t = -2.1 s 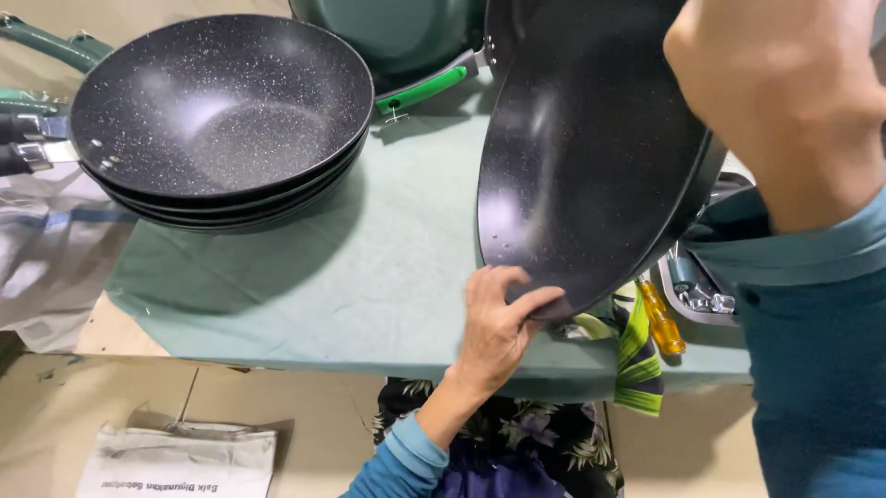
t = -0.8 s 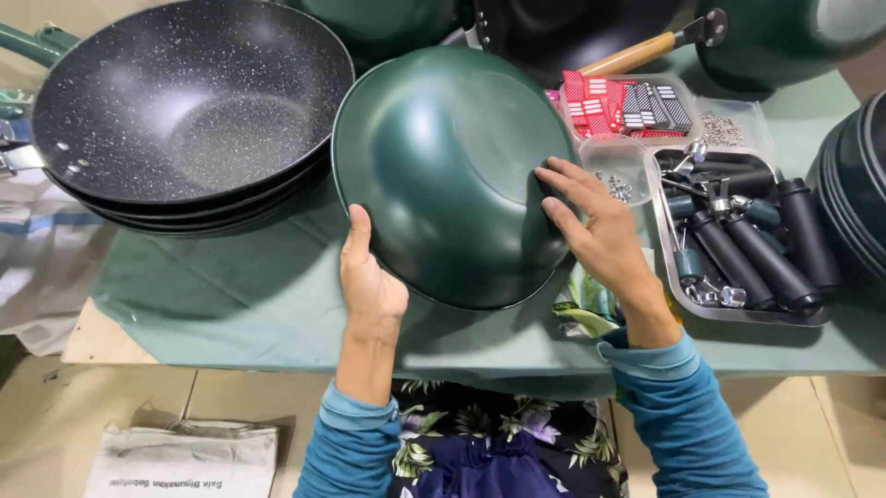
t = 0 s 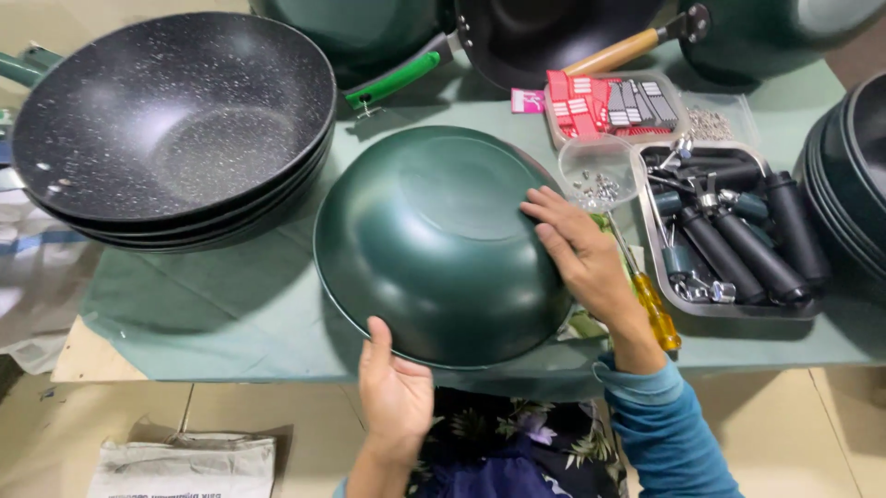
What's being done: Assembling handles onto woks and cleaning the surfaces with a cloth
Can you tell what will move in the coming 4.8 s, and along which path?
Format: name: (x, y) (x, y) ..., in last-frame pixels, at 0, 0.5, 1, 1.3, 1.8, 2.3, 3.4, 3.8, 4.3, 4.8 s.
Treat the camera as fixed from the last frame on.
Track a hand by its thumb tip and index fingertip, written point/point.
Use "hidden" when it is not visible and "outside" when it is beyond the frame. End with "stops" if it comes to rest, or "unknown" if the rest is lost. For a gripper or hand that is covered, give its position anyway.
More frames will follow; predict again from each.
green wok without handle: (443, 246) (452, 228) (458, 220) (456, 207) (454, 204) (457, 204) (454, 213) (459, 213) (459, 225) (459, 225)
green patterned cloth: (581, 315) (581, 315) (581, 315) (581, 315) (580, 291) (640, 268) (483, 327) (466, 322) (495, 318) (506, 338)
left hand: (373, 325)/(397, 300) (358, 273)/(341, 256) (359, 276)/(332, 257) (352, 251)/(341, 226) (346, 246)/(338, 223) (348, 248)/(340, 220) (351, 278)/(333, 249) (359, 272)/(340, 245) (397, 274)/(366, 240) (650, 255)/(669, 221)
right hand: (539, 233)/(524, 210) (498, 245)/(488, 215) (557, 275)/(555, 248) (597, 322)/(600, 293) (555, 324)/(559, 296) (637, 291)/(648, 268) (505, 370)/(483, 332) (467, 326)/(457, 329) (502, 344)/(497, 316) (727, 237)/(725, 223)

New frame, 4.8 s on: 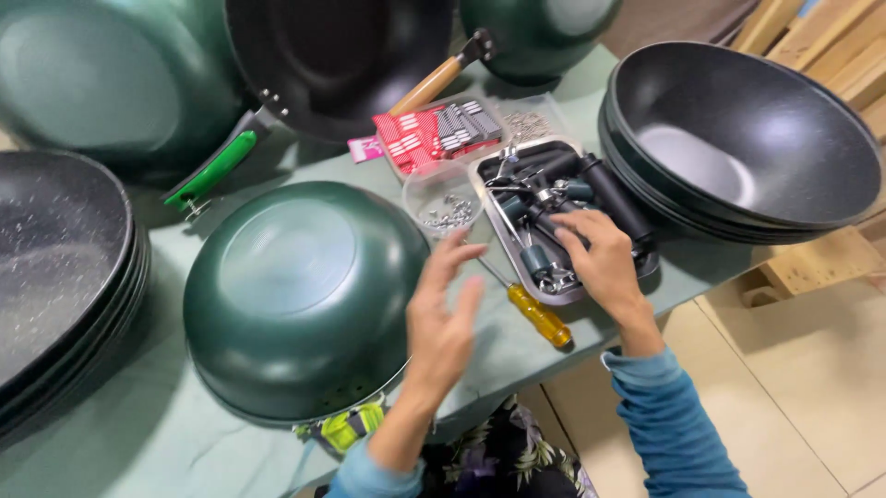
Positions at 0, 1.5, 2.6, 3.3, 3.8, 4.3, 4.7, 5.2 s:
chrome handle bracket: hidden (354, 266) (300, 271) (307, 263) stops
left hand: (479, 279)/(483, 244) (331, 274)/(322, 237) (286, 249)/(282, 221) (457, 246)/(458, 225) (445, 236)/(445, 228) (443, 238)/(443, 230) (438, 221)/(444, 211) (445, 205)/(443, 190)
right hand: (554, 232)/(548, 221) (402, 261)/(388, 249) (322, 286)/(314, 269) (464, 209)/(452, 197) (453, 222)/(443, 211) (445, 220)/(448, 215) (456, 197)/(443, 184) (464, 189)/(449, 174)

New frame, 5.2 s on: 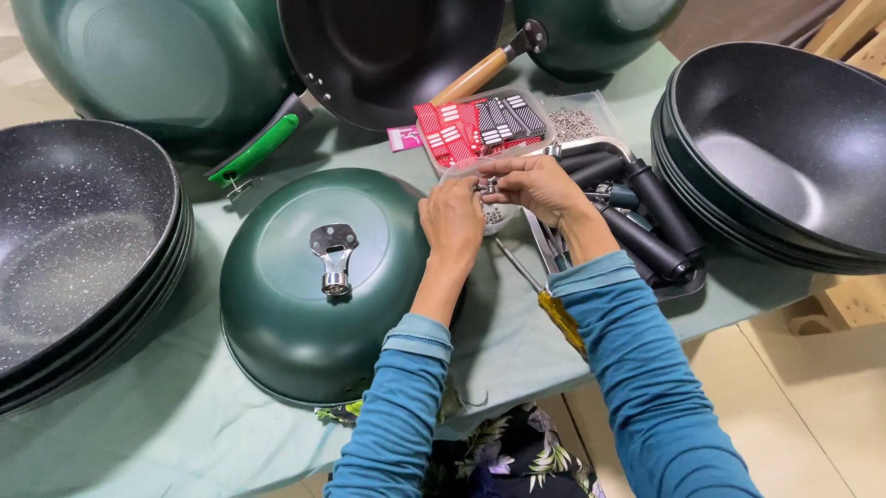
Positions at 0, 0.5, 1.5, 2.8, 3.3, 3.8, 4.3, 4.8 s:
small metal nuts: (486, 184) (486, 191) hidden hidden hidden hidden (489, 164) hidden
left hand: (477, 198)/(476, 183) (473, 201)/(472, 190) (461, 205)/(462, 199) (453, 205)/(458, 201) (454, 205)/(457, 204) (456, 204)/(459, 202) (467, 248)/(475, 234) (383, 396)/(396, 381)
right hand: (499, 183)/(484, 166) (502, 180)/(485, 158) (484, 190)/(483, 193) (473, 204)/(478, 197) (471, 204)/(473, 201) (464, 203)/(468, 198) (489, 141)/(480, 139) (356, 284)/(349, 255)

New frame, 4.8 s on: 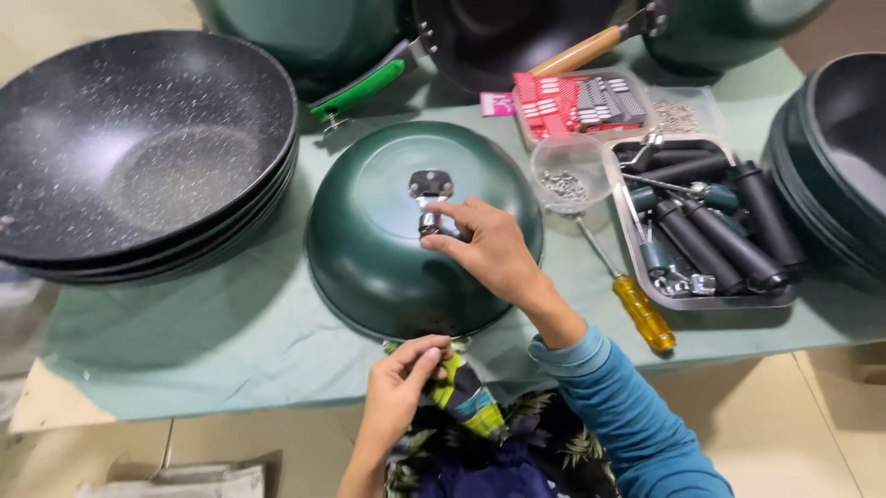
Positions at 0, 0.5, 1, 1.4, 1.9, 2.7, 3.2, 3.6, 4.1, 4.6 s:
green wok without handle: (422, 231) (413, 234) (409, 230) (409, 219) (408, 219) (401, 212) (402, 213) (404, 211) (409, 210) (413, 210)
chrome handle bracket: (431, 201) (429, 239) (495, 320) (490, 331) (467, 331) (437, 335) stops
left hand: (433, 353)/(447, 342) (375, 358)/(365, 335) (393, 351)/(368, 320) (404, 331)/(404, 314) (413, 323)/(439, 317) (425, 326)/(450, 324) (429, 321)/(448, 312) stops
right hand: (432, 239)/(430, 209) (448, 276)/(438, 256) (511, 364)/(508, 338) (506, 378)/(503, 352) (483, 380)/(475, 354) (451, 379)/(440, 360) stops

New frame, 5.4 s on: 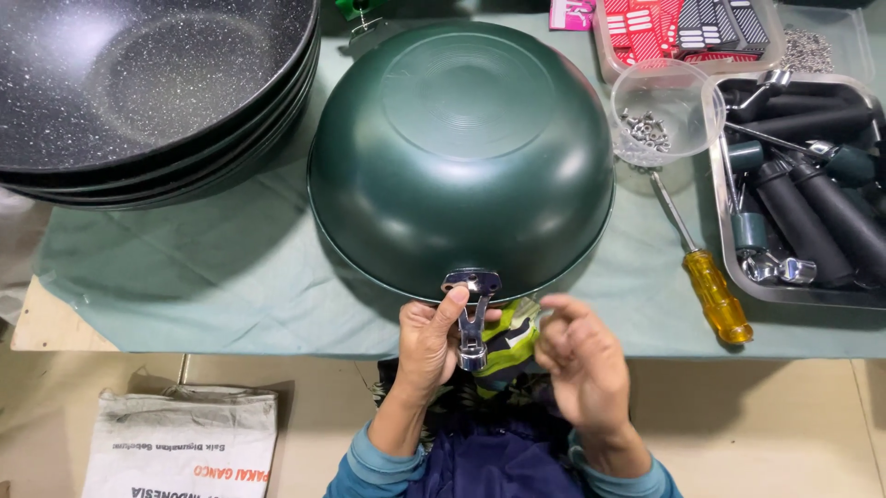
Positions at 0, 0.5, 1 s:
small metal nuts: hidden (587, 316) (610, 304)
right hand: (566, 332)/(544, 301) (597, 328)/(579, 281) (628, 294)/(613, 278)

